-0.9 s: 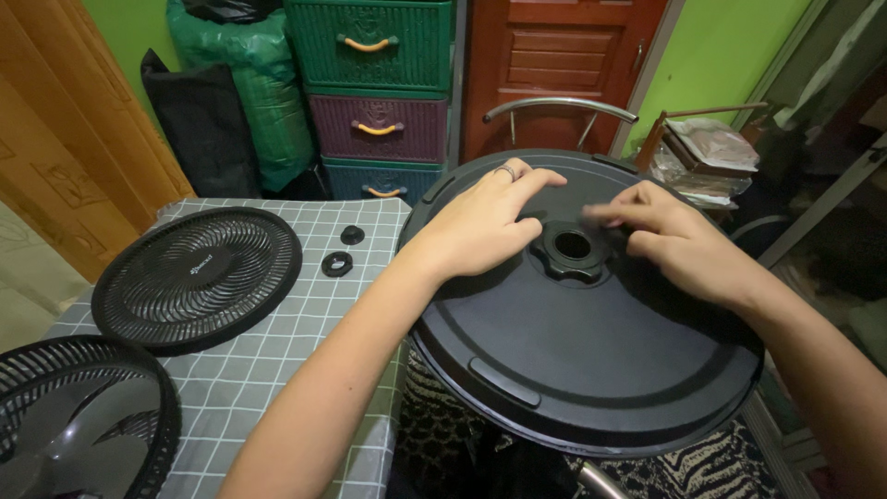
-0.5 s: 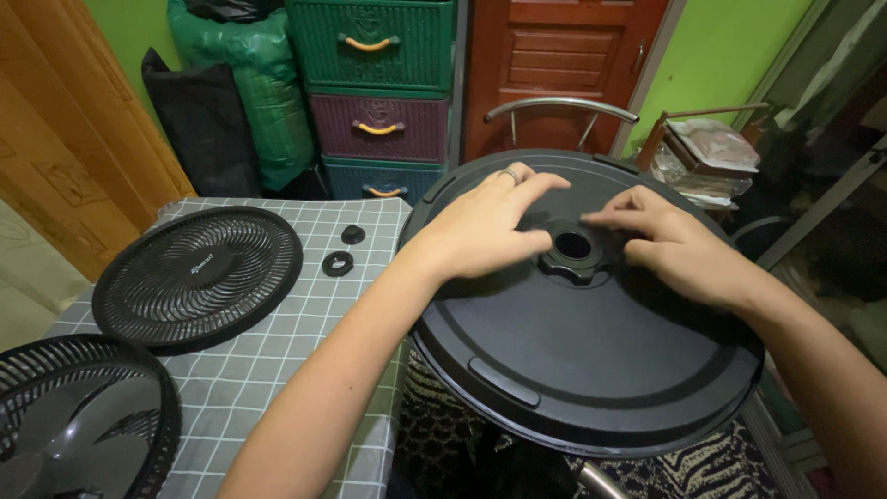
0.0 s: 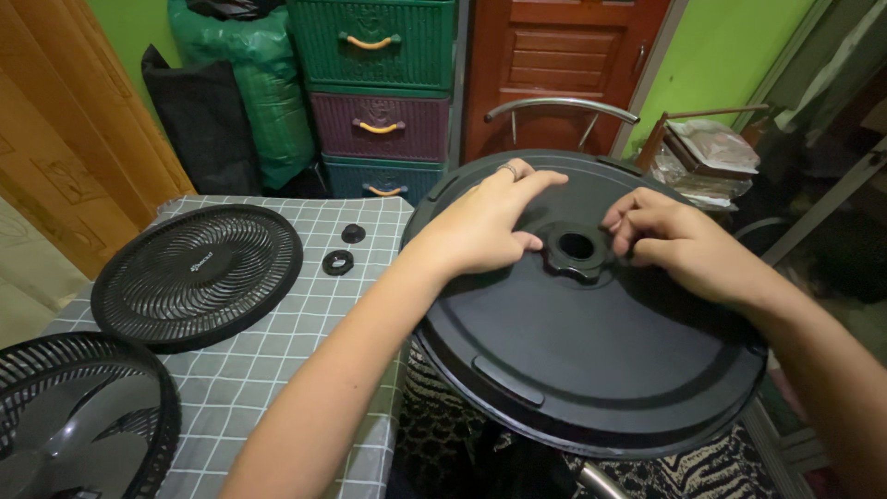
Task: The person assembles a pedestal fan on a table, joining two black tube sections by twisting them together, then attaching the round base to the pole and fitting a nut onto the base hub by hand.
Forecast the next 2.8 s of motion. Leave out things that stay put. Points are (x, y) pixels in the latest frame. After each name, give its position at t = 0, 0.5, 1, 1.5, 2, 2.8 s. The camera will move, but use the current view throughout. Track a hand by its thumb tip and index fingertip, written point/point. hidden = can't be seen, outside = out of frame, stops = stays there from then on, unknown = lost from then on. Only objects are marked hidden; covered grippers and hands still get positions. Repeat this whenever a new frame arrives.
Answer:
left hand: (538, 251)/(563, 182) (562, 280)/(575, 193) (542, 249)/(571, 189) (564, 277)/(571, 213) (550, 261)/(578, 199) (553, 256)/(557, 219)
right hand: (636, 256)/(626, 257) (632, 276)/(598, 231) (646, 264)/(631, 258) (641, 259)/(598, 228) (646, 263)/(617, 242) (623, 266)/(604, 225)

